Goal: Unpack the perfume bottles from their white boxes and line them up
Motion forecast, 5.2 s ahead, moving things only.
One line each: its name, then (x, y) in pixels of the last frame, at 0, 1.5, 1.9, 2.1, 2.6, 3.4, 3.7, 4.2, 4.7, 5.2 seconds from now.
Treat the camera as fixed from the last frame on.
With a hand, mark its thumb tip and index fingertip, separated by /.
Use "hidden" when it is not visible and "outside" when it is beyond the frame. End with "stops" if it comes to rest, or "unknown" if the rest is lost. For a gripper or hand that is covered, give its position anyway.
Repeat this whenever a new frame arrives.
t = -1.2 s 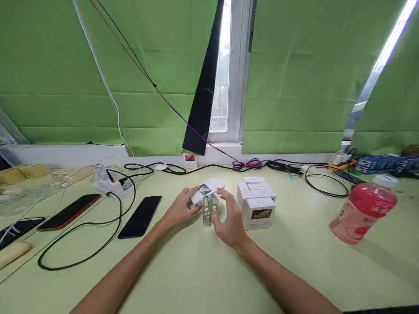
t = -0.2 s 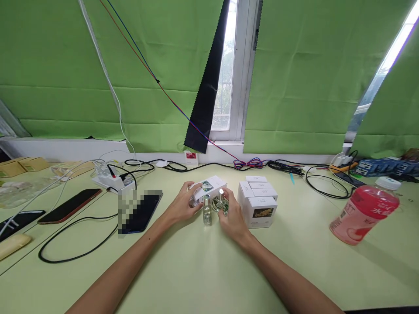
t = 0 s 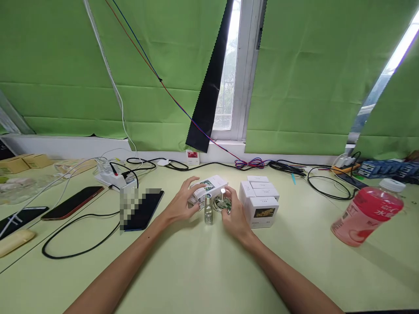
white perfume box with dark green picture: (209, 186) (210, 186) (205, 181) (202, 176) (198, 178) (204, 179) (203, 179) (202, 178) stops
round glass perfume bottle: (222, 202) (222, 202) (221, 203) (222, 203) (225, 202) (191, 239) (191, 239) (192, 230) (199, 219) (205, 211)
round glass perfume bottle: (208, 211) (208, 211) (208, 211) (208, 211) (208, 211) (208, 211) (208, 211) (205, 209) (206, 206) (212, 199)
white perfume box with light green picture: hidden hidden (208, 194) (208, 194) (208, 194) (208, 194) (208, 194) (208, 194) (208, 194) (215, 187)
left hand: (199, 202)/(207, 187) (204, 195)/(205, 186) (200, 188)/(198, 181) (197, 184)/(193, 177) (188, 179)/(185, 180) (193, 180)/(191, 183) (192, 180)/(191, 184) (192, 180)/(190, 184) (191, 180)/(190, 184) (190, 179)/(188, 178)
right hand: (226, 211)/(223, 187) (224, 204)/(220, 187) (222, 205)/(220, 186) (221, 207)/(220, 186) (226, 202)/(231, 183) (193, 244)/(191, 219) (193, 243)/(188, 219) (193, 234)/(187, 221) (208, 218)/(194, 216) (211, 211)/(202, 205)

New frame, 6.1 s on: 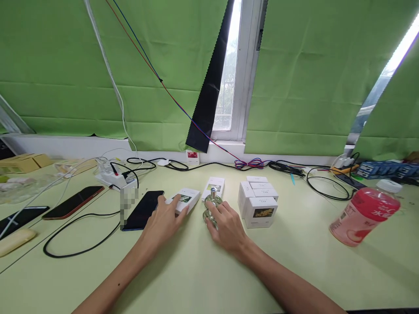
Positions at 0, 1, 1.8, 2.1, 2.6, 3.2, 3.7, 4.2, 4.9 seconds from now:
white perfume box with dark green picture: (185, 201) (187, 212) (205, 230) (205, 228) (197, 229) (200, 224) stops
round glass perfume bottle: (209, 216) (209, 215) (220, 216) (224, 213) (224, 213) (225, 214) (224, 214) (223, 215) (220, 218)
left hand: (187, 205)/(181, 196) (172, 222)/(186, 215) (210, 224)/(218, 230) (207, 243)/(215, 224) (210, 229)/(211, 222) (204, 235)/(210, 218) (205, 238)/(214, 217) (205, 238)/(211, 224) (210, 237)/(213, 221)
right hand: (208, 218)/(205, 203) (210, 217)/(205, 200) (226, 216)/(221, 199) (227, 214)/(225, 197) (226, 213)/(226, 195) (229, 210)/(229, 194) (227, 211)/(226, 195) (227, 210)/(229, 195) (224, 209)/(229, 199)

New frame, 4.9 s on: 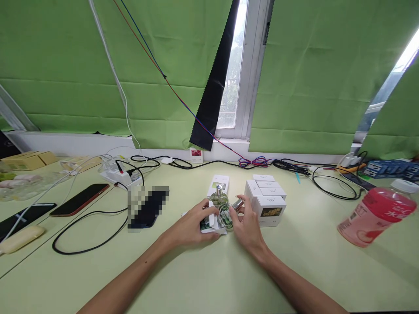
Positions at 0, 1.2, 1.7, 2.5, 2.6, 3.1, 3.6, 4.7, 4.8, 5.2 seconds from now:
left hand: (217, 235)/(219, 219) (221, 233)/(223, 215) (221, 233)/(223, 213) (221, 233)/(223, 211) (221, 232)/(223, 211) (223, 232)/(223, 210) (222, 229)/(220, 210) (222, 229)/(222, 211) stops
right hand: (231, 207)/(235, 197) (230, 205)/(234, 204) (228, 206)/(232, 206) (230, 205)/(231, 208) (229, 205)/(232, 208) (228, 206)/(232, 208) (227, 206)/(232, 208) (226, 207)/(228, 212) stops

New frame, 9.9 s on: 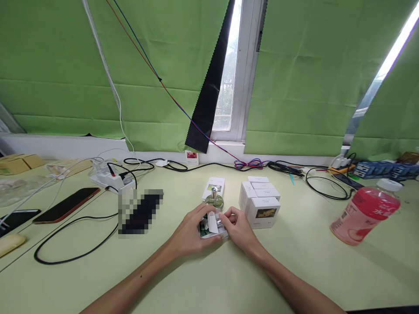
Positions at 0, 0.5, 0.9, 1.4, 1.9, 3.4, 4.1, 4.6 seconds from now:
right hand: (218, 212)/(225, 221) (218, 213)/(225, 223) (218, 213)/(223, 222) (218, 212)/(223, 223) (217, 213)/(219, 224) (216, 216)/(216, 229) (217, 212)/(217, 226) (226, 204)/(227, 208)

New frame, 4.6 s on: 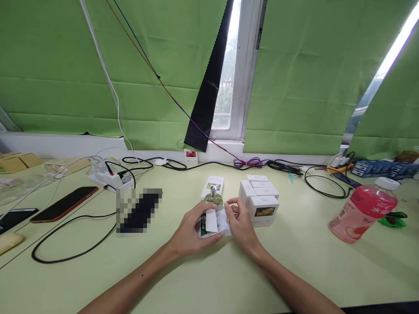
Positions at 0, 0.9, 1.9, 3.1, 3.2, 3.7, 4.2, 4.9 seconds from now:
left hand: (220, 234)/(217, 210) (218, 230)/(210, 211) (219, 228)/(204, 211) (212, 216)/(214, 197) (212, 216)/(214, 197) (212, 217)/(215, 198) stops
right hand: (225, 202)/(226, 206) (224, 205)/(224, 203) (229, 205)/(226, 201) (222, 212)/(220, 204) (221, 212)/(218, 205) (221, 212)/(215, 209) (220, 212)/(213, 211) (219, 213)/(212, 211)

